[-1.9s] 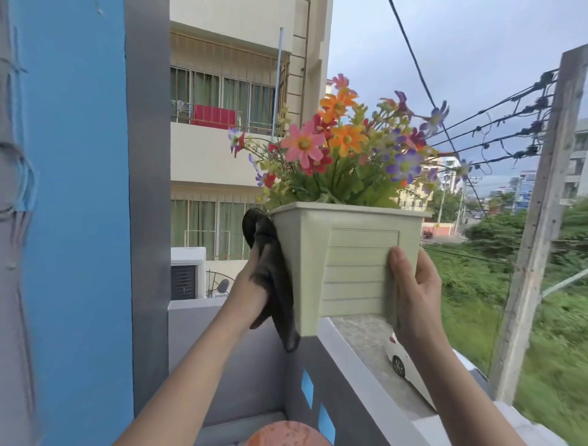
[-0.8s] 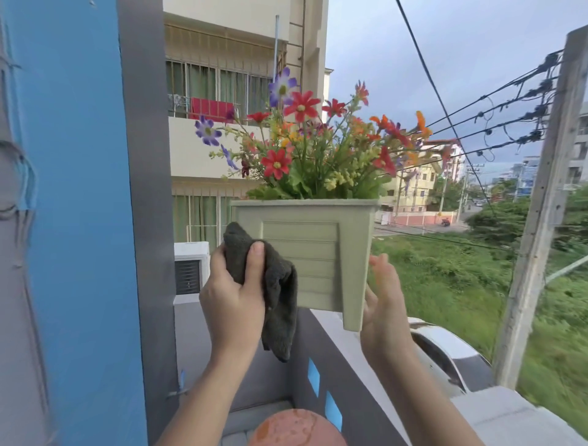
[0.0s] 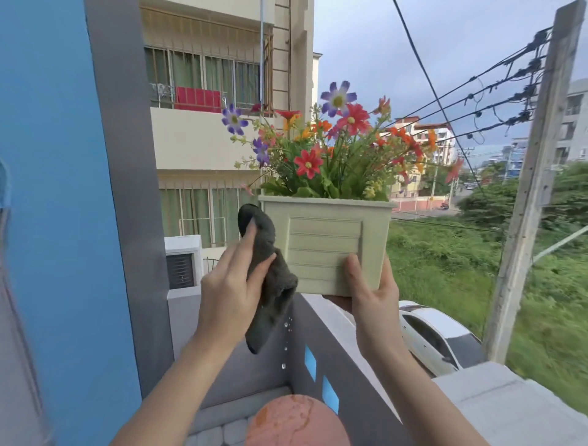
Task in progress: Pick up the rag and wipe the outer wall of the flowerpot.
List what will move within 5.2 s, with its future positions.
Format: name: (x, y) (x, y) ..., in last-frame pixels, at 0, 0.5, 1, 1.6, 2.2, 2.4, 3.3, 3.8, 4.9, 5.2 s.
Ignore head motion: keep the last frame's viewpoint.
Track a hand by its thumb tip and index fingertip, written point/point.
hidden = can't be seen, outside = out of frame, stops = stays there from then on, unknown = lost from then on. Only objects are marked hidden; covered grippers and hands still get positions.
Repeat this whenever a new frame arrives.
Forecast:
pale green flowerpot with colorful flowers: (326, 221) (322, 245) (331, 245) (339, 211) (343, 215) (347, 216) (344, 217) (347, 234) (342, 246) (338, 241)
dark gray and yellow rag: (274, 280) (310, 227) (300, 239) (281, 232) (292, 255) (296, 299) (304, 282) (257, 264) (271, 262) (275, 258)
left hand: (269, 251)/(250, 220) (311, 199)/(348, 200) (304, 223)/(332, 217) (279, 242)/(298, 214) (294, 267)/(303, 231) (290, 316)/(316, 294) (301, 282)/(312, 248) (239, 238)/(235, 222) (269, 250)/(267, 220) (271, 256)/(262, 224)
right hand: (347, 260)/(358, 236) (328, 258)/(348, 234) (334, 255)/(351, 235) (355, 250)/(364, 228) (364, 254)/(377, 230) (371, 251)/(382, 229) (366, 254)/(372, 236) (383, 268)/(381, 260) (380, 282)/(369, 267) (377, 282)/(363, 266)

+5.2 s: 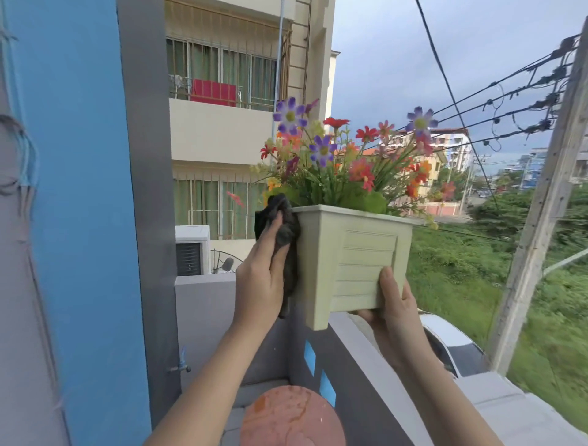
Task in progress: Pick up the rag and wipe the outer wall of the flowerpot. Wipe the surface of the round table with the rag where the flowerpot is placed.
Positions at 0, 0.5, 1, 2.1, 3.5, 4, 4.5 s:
pale green flowerpot with colorful flowers: (347, 232) (333, 227) (315, 230) (348, 260) (376, 336) stops
dark gray and yellow rag: (286, 244) (276, 283) (275, 277) (303, 349) (301, 398) (273, 393) outside
left hand: (282, 242)/(275, 210) (281, 238)/(283, 240) (273, 244)/(262, 247) (309, 311)/(302, 301) (296, 382)/(300, 384) (270, 395)/(280, 387) outside
right hand: (384, 272)/(370, 258) (389, 260)/(360, 257) (372, 248)/(348, 242) (362, 289)/(368, 286) (382, 351)/(390, 353) stops

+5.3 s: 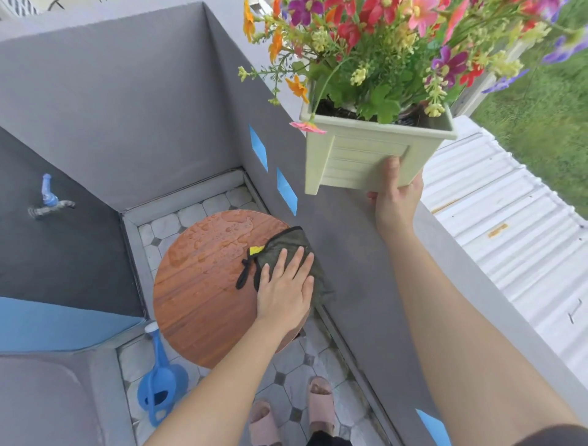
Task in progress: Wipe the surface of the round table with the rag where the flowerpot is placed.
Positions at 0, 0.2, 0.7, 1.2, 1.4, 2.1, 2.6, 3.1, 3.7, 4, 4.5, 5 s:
dark gray and yellow rag: (287, 262) (273, 238) (233, 230) (211, 238) (195, 253) (206, 323) (218, 344) (236, 370) (216, 341) (273, 325) (280, 291) (169, 271)
left hand: (306, 272)/(306, 248) (290, 247)/(286, 226) (250, 220)/(236, 206) (221, 233)/(216, 215) (203, 248)/(192, 232) (219, 320)/(188, 311) (257, 363)/(224, 321) (217, 376)/(240, 339) (217, 321)/(205, 312) (265, 307)/(252, 288) (291, 309)/(292, 284) (183, 286)/(173, 268)

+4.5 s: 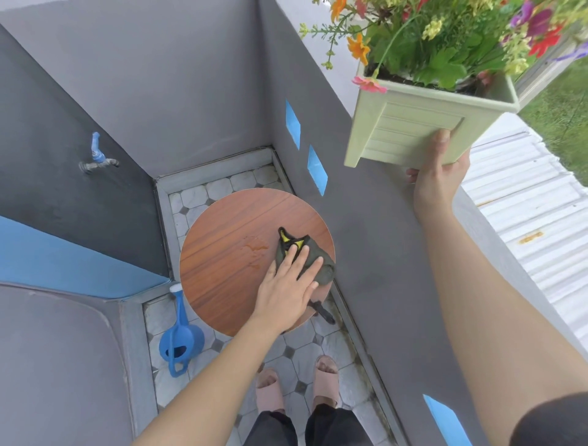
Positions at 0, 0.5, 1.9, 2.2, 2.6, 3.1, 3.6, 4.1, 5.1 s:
pale green flowerpot with colorful flowers: (429, 99) (426, 103) (430, 98) (435, 98) (440, 96) (449, 92) (458, 73) (404, 72) (196, 318)
dark gray and yellow rag: (305, 262) (203, 231) (293, 308) (202, 284) (307, 269) (219, 225) (279, 283) (249, 201) (199, 314)
left hand: (314, 280)/(317, 257) (215, 247)/(207, 229) (302, 326)/(300, 298) (209, 292)/(199, 274) (326, 287)/(322, 265) (229, 229)/(218, 212) (297, 297)/(290, 276) (260, 205)/(255, 186) (181, 284)/(192, 298)
right hand: (444, 122)/(435, 132) (447, 123)/(441, 137) (441, 127)/(438, 139) (439, 126)/(435, 142) (440, 126)/(434, 139) (448, 122)/(439, 130) (462, 127)/(441, 129) (436, 133)/(424, 130) (289, 268)/(296, 248)

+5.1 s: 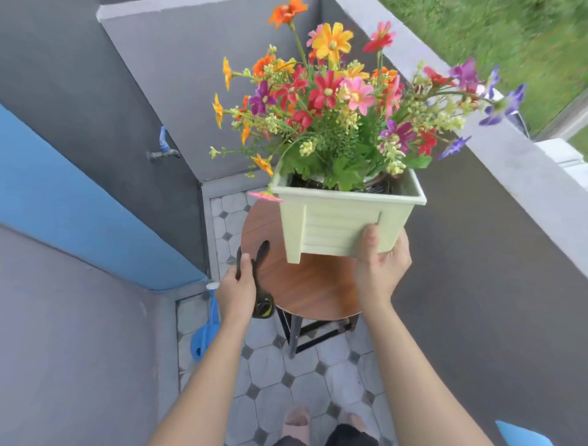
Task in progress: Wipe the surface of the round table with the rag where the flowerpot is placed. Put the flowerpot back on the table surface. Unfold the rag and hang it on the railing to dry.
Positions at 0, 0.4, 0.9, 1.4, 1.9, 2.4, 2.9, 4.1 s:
pale green flowerpot with colorful flowers: (347, 195) (337, 203) (328, 217) (332, 225) (323, 172) stops
dark gray and yellow rag: (257, 290) (263, 289) (262, 291) (263, 294) (225, 308) outside hidden hidden
left hand: (244, 254)/(250, 274) (251, 252)/(252, 276) (250, 252)/(251, 277) (250, 252)/(251, 276) (206, 289)/(206, 304) outside unknown
right hand: (379, 223)/(372, 217) (361, 235)/(366, 218) (351, 258)/(368, 262) (351, 261)/(369, 263) (306, 323)/(323, 322) (14, 255)/(83, 241) unknown

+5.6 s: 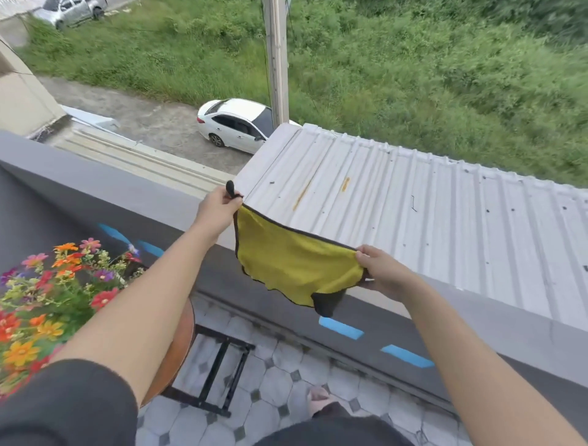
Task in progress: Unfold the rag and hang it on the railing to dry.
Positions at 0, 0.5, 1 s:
dark gray and yellow rag: (294, 262) (308, 258) (307, 261)
left hand: (239, 196)/(241, 195) (264, 196)/(261, 189) (284, 228)/(279, 211)
right hand: (355, 252)/(348, 258) (364, 235)/(369, 224) (338, 252)/(343, 231)

